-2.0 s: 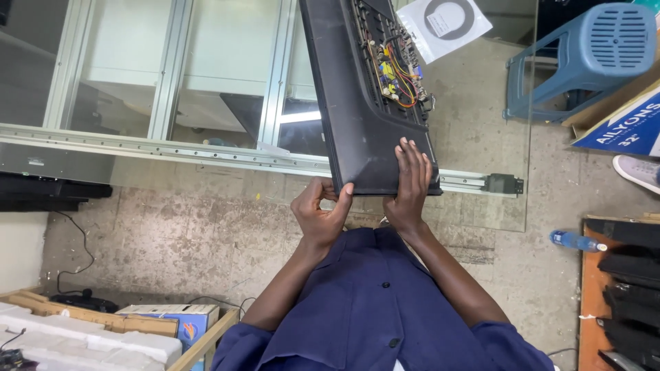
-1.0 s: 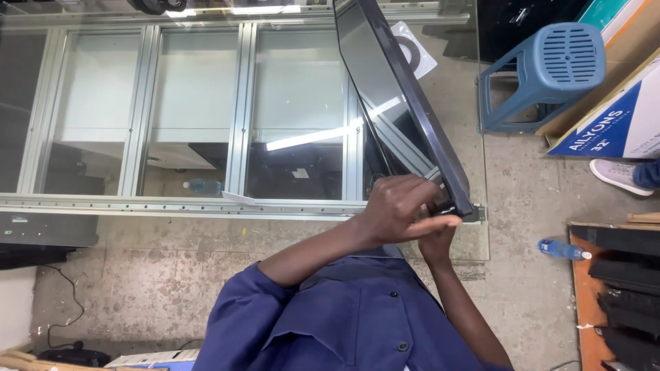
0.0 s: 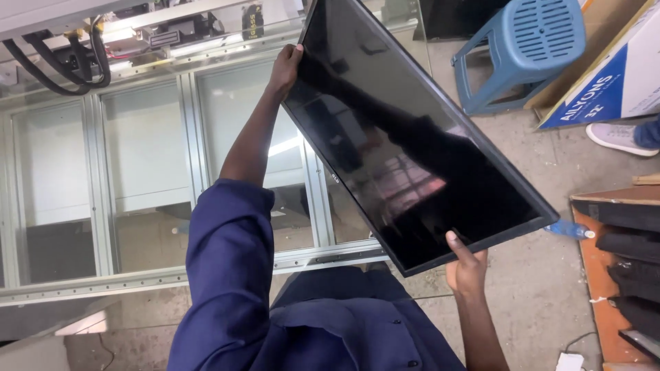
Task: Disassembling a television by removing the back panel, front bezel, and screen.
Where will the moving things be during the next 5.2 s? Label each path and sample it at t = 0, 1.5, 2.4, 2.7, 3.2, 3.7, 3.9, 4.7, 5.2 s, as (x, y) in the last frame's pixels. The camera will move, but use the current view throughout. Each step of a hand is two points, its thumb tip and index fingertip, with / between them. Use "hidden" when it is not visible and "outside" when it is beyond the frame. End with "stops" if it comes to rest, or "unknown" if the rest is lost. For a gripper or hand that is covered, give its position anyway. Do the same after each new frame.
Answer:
black flat-screen television: (407, 139) (332, 227) (328, 222) (321, 226) (319, 225) (321, 228) (323, 226) (314, 223) (310, 227)
left hand: (300, 43)/(298, 58) (217, 232)/(220, 240) (225, 243)/(224, 247) (228, 253)/(224, 253) (223, 256)/(221, 257) (223, 254)/(223, 258) (222, 253)/(222, 257) (229, 253)/(222, 253) (230, 252)/(223, 252)
right hand: (448, 235)/(471, 212) (432, 207)/(428, 197) (436, 180)/(435, 180) (410, 158)/(414, 145) (408, 146)/(408, 140) (391, 145)/(402, 145) (375, 140)/(393, 146) (235, 169)/(234, 167) (249, 170)/(250, 170)

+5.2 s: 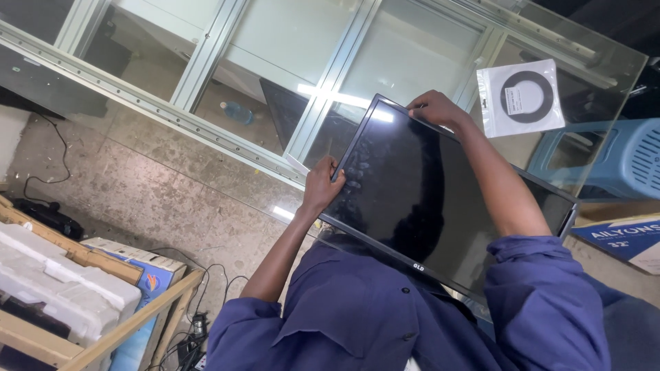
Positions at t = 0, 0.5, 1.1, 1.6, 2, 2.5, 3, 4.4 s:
black flat-screen television: (438, 201) (439, 200) (441, 199) (441, 200) (447, 197) (449, 201) (439, 198) (455, 209)
left hand: (343, 174)/(335, 169) (342, 173)/(335, 169) (342, 174)/(336, 169) (341, 173)/(335, 171) (327, 184)/(327, 179) (319, 203)/(321, 205) (323, 205)/(323, 207) (318, 217)/(322, 208)
right hand: (410, 112)/(406, 111) (409, 108)/(405, 105) (410, 106)/(404, 105) (406, 110)/(403, 107) (408, 116)/(405, 110) (524, 263)/(534, 258) (506, 299)/(492, 303) (530, 320)/(516, 313)

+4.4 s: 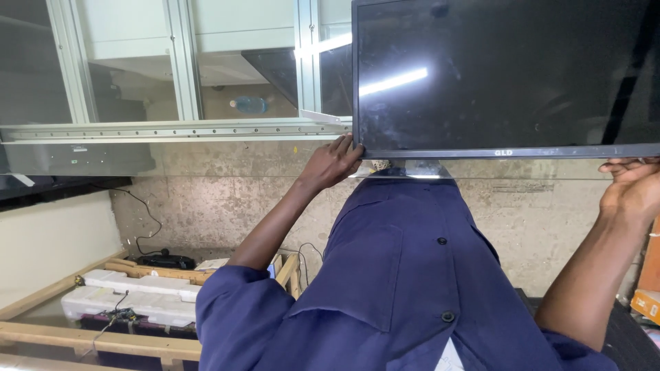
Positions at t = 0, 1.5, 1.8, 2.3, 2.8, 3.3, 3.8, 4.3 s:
black flat-screen television: (510, 74) (517, 106) (493, 120) (455, 126) (452, 119) (485, 116) (492, 112) (503, 121)
thin flat pry tool: (322, 117) (322, 117) (322, 117) (326, 124) (330, 131) (417, 211) (425, 203) (440, 211)
left hand: (359, 159)/(359, 148) (397, 199)/(391, 188) (413, 209)/(414, 201) (346, 143)/(345, 134) (351, 104)/(355, 72) (383, 150)/(379, 138) (426, 194)/(437, 198) (431, 194)/(441, 198)
right hand: outside/(643, 159) (517, 196)/(516, 191) (424, 215)/(421, 212) (328, 181)/(337, 175) (328, 143)/(331, 140) (418, 216)/(422, 214) (436, 211)/(435, 206) (454, 219)/(449, 215)

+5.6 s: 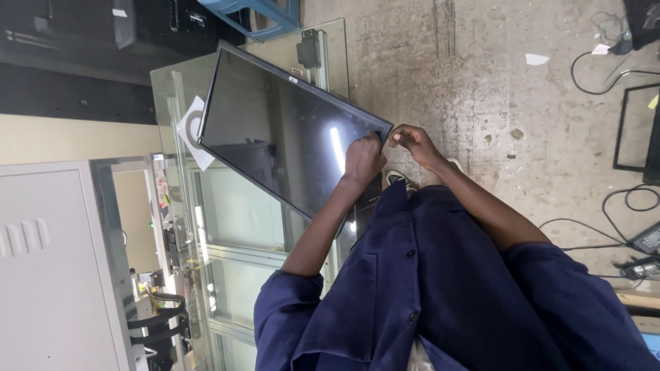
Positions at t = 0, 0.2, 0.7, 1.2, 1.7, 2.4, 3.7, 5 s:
black flat-screen television: (289, 129) (287, 126) (288, 126) (288, 126) (285, 129) (294, 138) (287, 145) (290, 136)
thin flat pry tool: (391, 141) hidden hidden hidden hidden hidden (359, 215) hidden
left hand: (378, 151)/(373, 145) (377, 152)/(372, 145) (376, 151)/(371, 145) (374, 152)/(370, 145) (378, 138)/(370, 131) (364, 222)/(353, 205) (351, 219)/(349, 208) (354, 209)/(357, 202)
right hand: (391, 134)/(387, 139) (390, 131)/(387, 137) (388, 129)/(387, 135) (387, 127)/(384, 131) (386, 140)/(381, 143) (366, 188)/(364, 195) (360, 202)/(356, 204) (368, 199)/(364, 203)

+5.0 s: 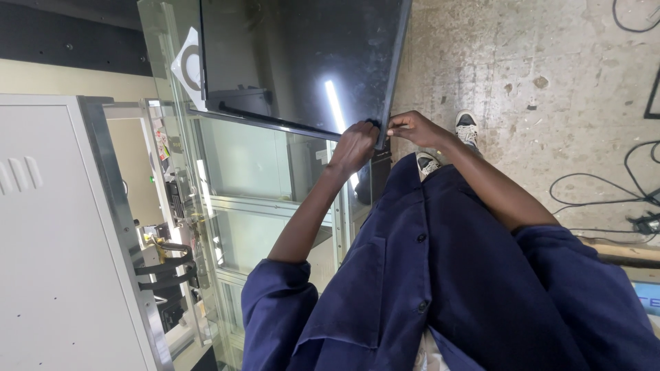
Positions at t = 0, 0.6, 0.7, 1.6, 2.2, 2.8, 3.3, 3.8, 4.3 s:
thin flat pry tool: hidden hidden hidden (385, 145) (395, 131) (399, 129) (398, 136) (398, 110) (401, 103)
left hand: (370, 144)/(373, 136) (370, 150)/(373, 136) (370, 151)/(373, 137) (370, 148)/(373, 134) (369, 145)/(374, 133) (369, 144)/(373, 134) (372, 152)/(374, 133) (393, 125)/(377, 117) (390, 121)/(379, 115)
right hand: (386, 130)/(381, 135) (387, 131)/(384, 136) (387, 132)/(383, 137) (382, 138)/(380, 143) (384, 136)/(379, 138) (385, 138)/(383, 136) (391, 123)/(385, 124) (390, 99)/(387, 101) (390, 93)/(388, 96)

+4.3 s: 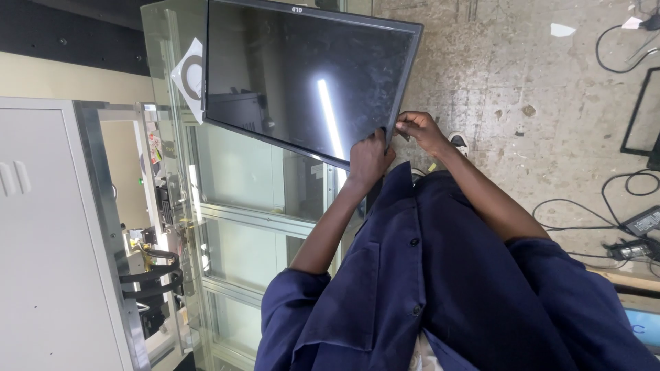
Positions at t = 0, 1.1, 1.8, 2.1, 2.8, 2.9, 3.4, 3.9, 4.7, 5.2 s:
thin flat pry tool: (402, 133) (401, 132) (406, 115) (405, 113) (414, 95) (416, 96) (411, 104) stops
left hand: (390, 148)/(380, 142) (395, 146)/(379, 140) (389, 134)/(383, 131) (387, 133)/(383, 131) (388, 142)/(382, 134) (389, 143)/(381, 136) (402, 122)/(384, 107) (396, 114)/(393, 106) stops
right hand: (393, 123)/(390, 125) (393, 124)/(391, 126) (398, 107)/(396, 113) (397, 106)/(396, 111) (408, 84)/(406, 89) (409, 82)/(407, 87) (406, 94)/(403, 97) (405, 101)/(404, 102) (410, 96)/(411, 97) (410, 99)/(409, 99)

